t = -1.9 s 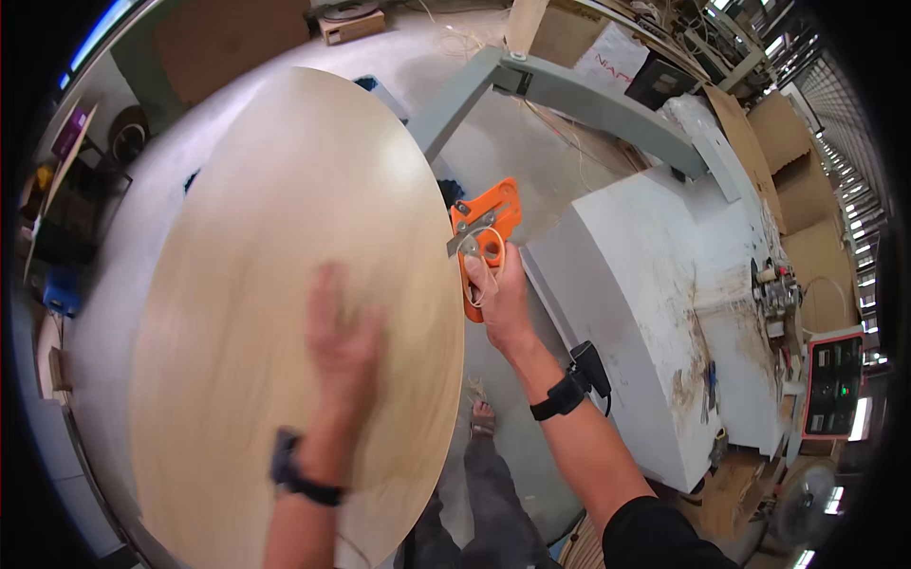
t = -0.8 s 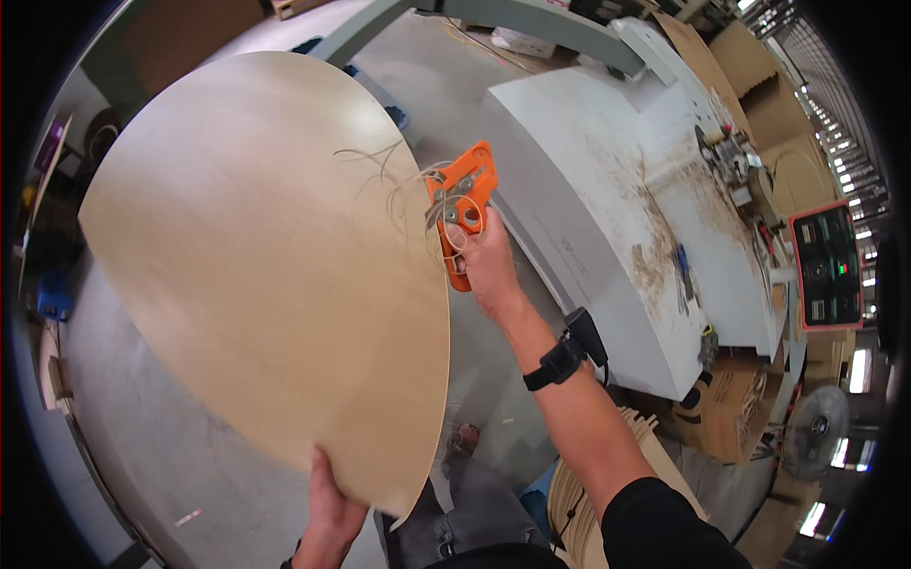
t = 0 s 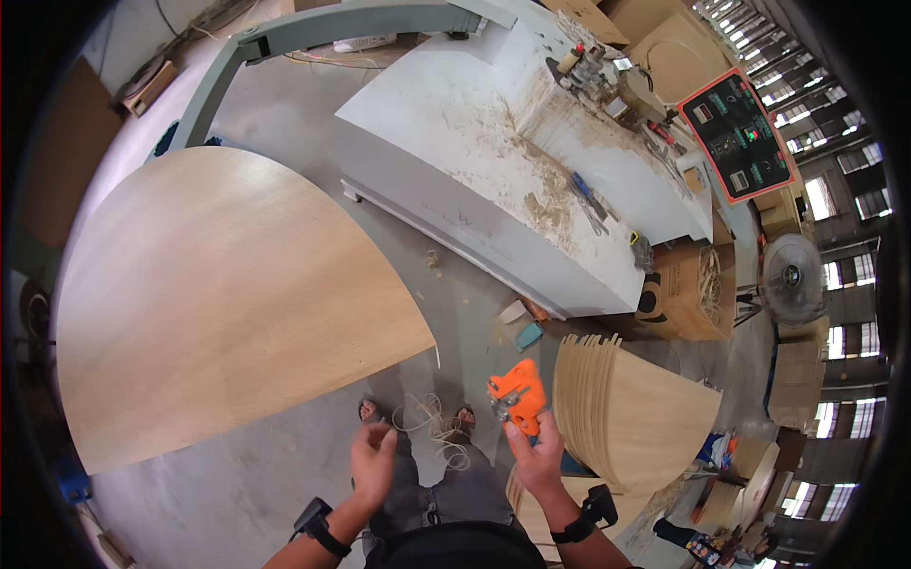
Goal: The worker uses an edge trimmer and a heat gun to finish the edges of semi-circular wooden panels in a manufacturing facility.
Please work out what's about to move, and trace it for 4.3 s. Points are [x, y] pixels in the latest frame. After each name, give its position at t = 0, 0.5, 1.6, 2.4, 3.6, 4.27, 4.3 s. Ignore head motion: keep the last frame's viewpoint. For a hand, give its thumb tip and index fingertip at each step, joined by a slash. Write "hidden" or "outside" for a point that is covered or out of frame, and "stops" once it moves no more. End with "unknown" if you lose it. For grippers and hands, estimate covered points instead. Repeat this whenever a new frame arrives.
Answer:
semi-circular wooden panel: [225, 292] [225, 292] [258, 296] [272, 292] [200, 344] [155, 332] [152, 329]
orange edge trimmer: [518, 395] [502, 414] [458, 335] [463, 310] [453, 267] [271, 213] [269, 202]
left hand: [400, 431]/[388, 420] [470, 443]/[464, 432] [395, 352]/[411, 338] [398, 337]/[413, 336] [414, 492]/[412, 482] [183, 419]/[159, 413] [188, 379]/[161, 367]
right hand: [513, 426]/[518, 423] [541, 369]/[503, 389] [461, 342]/[461, 324] [478, 329]/[464, 310] [463, 248]/[441, 255] [266, 208]/[270, 206] [258, 194]/[260, 194]

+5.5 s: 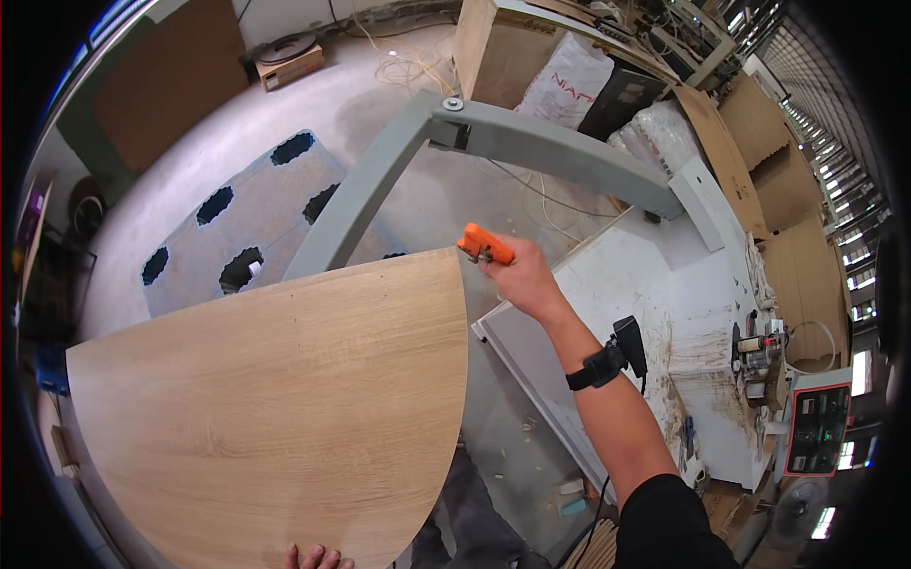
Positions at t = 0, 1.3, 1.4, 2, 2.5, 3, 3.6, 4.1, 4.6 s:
semi-circular wooden panel: [278, 413] [284, 414] [284, 413] [281, 413] [281, 413] [280, 413] [280, 411] [226, 413] [266, 419]
orange edge trimmer: [487, 246] [479, 257] [482, 259] [482, 237] [478, 238] [476, 241] [476, 250] [365, 305] [381, 474]
left hand: outside/[348, 561] outside/[352, 564] outside/[352, 562] outside/[352, 561] outside/[351, 561] outside/[351, 562] outside/[351, 559] [374, 497]/[339, 458] outside
right hand: [481, 261]/[471, 240] [496, 261]/[467, 241] [496, 263]/[467, 244] [489, 250]/[471, 227] [482, 254]/[465, 230] [481, 249]/[462, 229] [487, 253]/[461, 237] [385, 301]/[349, 290] [397, 471]/[366, 463]

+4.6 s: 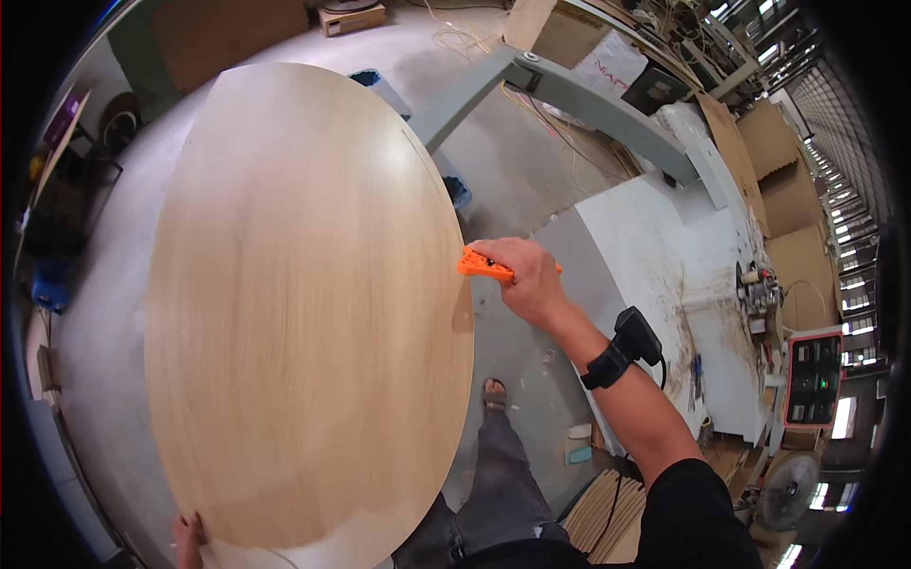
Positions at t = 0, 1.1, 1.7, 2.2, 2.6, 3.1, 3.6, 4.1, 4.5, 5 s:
semi-circular wooden panel: [306, 299] [473, 383] [454, 371] [454, 371] [415, 360] [304, 385] [295, 304] [266, 315] [109, 135] [304, 316]
orange edge trimmer: [488, 266] [574, 562] [654, 549] [683, 525] [683, 488] [642, 404] [511, 136] [436, 84] outside [614, 167]
left hand: [190, 509]/[195, 512] [525, 485]/[524, 476] [619, 529]/[624, 514] [634, 461]/[649, 433] [591, 462]/[606, 430] [497, 527]/[461, 506] [239, 538]/[243, 535] [205, 543]/[210, 531] unknown
right hand: [503, 265]/[479, 250] [577, 562]/[571, 558] [648, 551]/[652, 540] [681, 524]/[682, 515] [683, 495]/[685, 469] [636, 409]/[632, 388] [506, 144]/[488, 137] [439, 75]/[431, 79] outside [562, 193]/[539, 182]

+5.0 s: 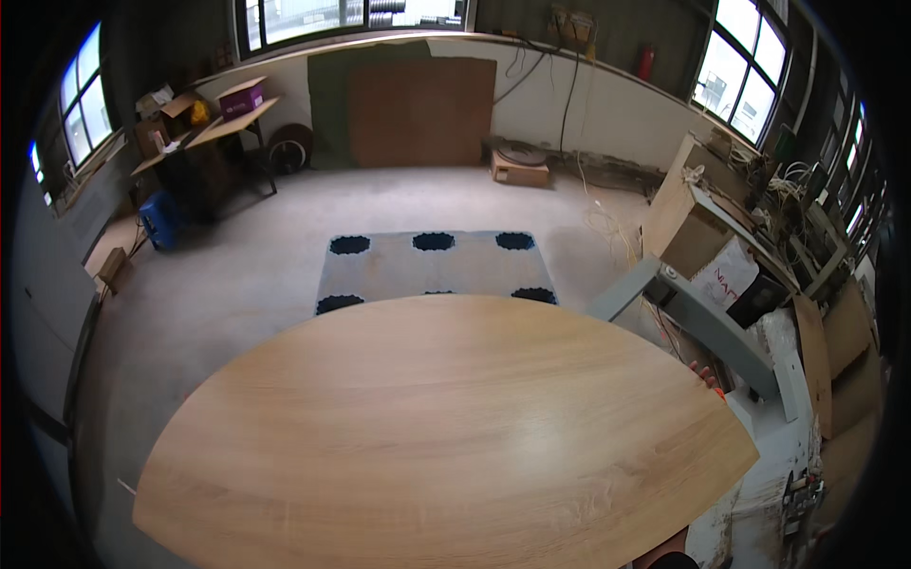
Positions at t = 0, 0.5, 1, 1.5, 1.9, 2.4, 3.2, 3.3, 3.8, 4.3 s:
semi-circular wooden panel: [434, 441] [472, 420] [480, 414] [444, 441] [449, 466] [399, 430] [498, 407] [506, 407] [500, 416] [505, 417]
orange edge trimmer: [716, 390] [719, 508] outside outside outside [689, 522] [700, 432] [702, 397] [697, 349] [689, 336]
left hand: [320, 543]/[333, 534] outside/[417, 565] [486, 485]/[481, 446] [443, 524]/[440, 483] outside outside [579, 535]/[590, 494] [559, 553]/[576, 518] outside/[545, 552] unknown
right hand: [670, 407]/[656, 394] [632, 478]/[622, 467] outside outside outside [689, 529]/[684, 519] [699, 439]/[695, 435] [697, 404]/[696, 401] [690, 354]/[693, 356] [682, 343]/[685, 342]

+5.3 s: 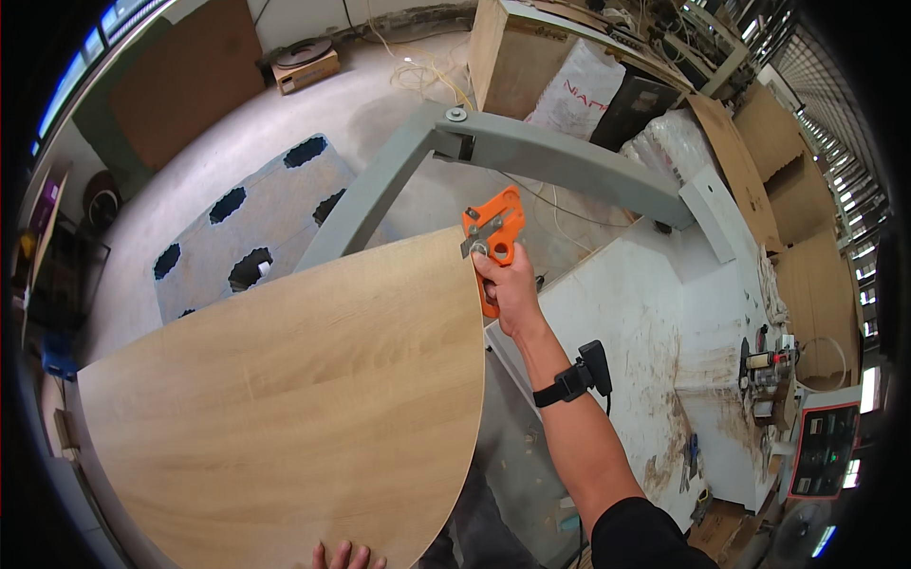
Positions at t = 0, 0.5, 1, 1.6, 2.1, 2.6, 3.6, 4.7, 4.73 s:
semi-circular wooden panel: [296, 413] [230, 403] [269, 411] [283, 486] [358, 546] [394, 563] [292, 526] [315, 524] [316, 526]
orange edge trimmer: [492, 239] [374, 273] [320, 329] [397, 464] [532, 523] outside [492, 528] [460, 462] [463, 463]
left hand: outside/[380, 558] [375, 464]/[335, 423] outside outside outside outside outside outside outside
right hand: [475, 257]/[488, 250] [361, 293]/[377, 284] [313, 355]/[328, 343] [391, 483]/[402, 465] [521, 546]/[529, 525] outside [483, 546]/[495, 531] [448, 484]/[458, 465] [454, 485]/[464, 468]

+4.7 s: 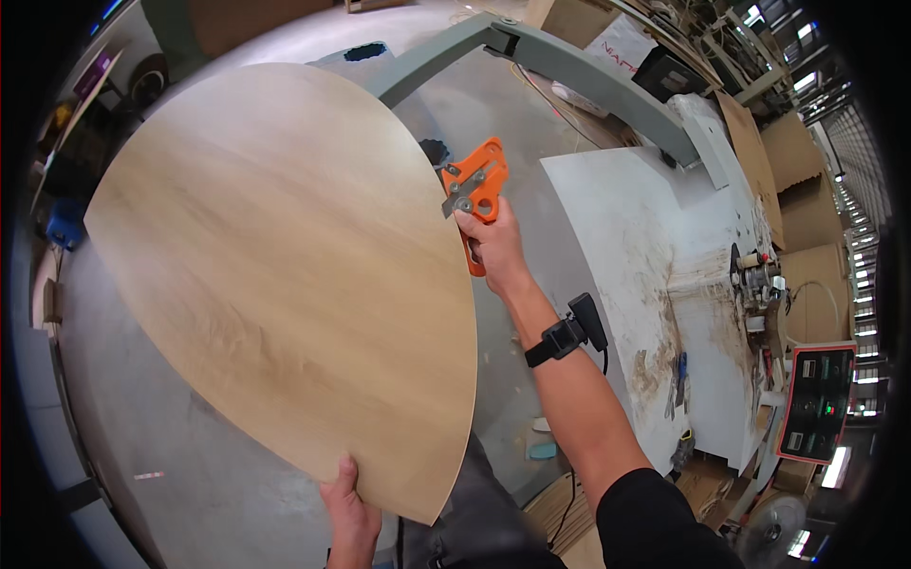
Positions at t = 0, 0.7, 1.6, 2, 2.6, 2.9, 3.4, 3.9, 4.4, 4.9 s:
semi-circular wooden panel: [295, 260] [331, 265] [340, 278] [336, 272] [294, 226] [283, 226] [262, 262] [278, 261] [272, 269] [266, 266]
orange edge trimmer: [473, 189] [534, 273] [545, 361] [507, 473] [594, 378] [572, 265] [420, 149] [481, 244] [479, 485] [535, 391]
left hand: [343, 456]/[344, 436] [393, 391]/[401, 374] [391, 380]/[402, 369] [388, 369]/[395, 360] [501, 266]/[489, 218] [502, 341]/[495, 290] [248, 471]/[254, 464] [292, 435]/[309, 419] [297, 441]/[310, 423] [445, 473]/[452, 436]
right hand: [459, 211]/[471, 204] [518, 299]/[527, 283] [522, 384]/[536, 368] [486, 492]/[501, 479] [575, 401]/[592, 391] [562, 286]/[569, 275] [414, 171]/[423, 165] [467, 269]/[476, 258] [466, 512]/[476, 494] [516, 415]/[529, 396]

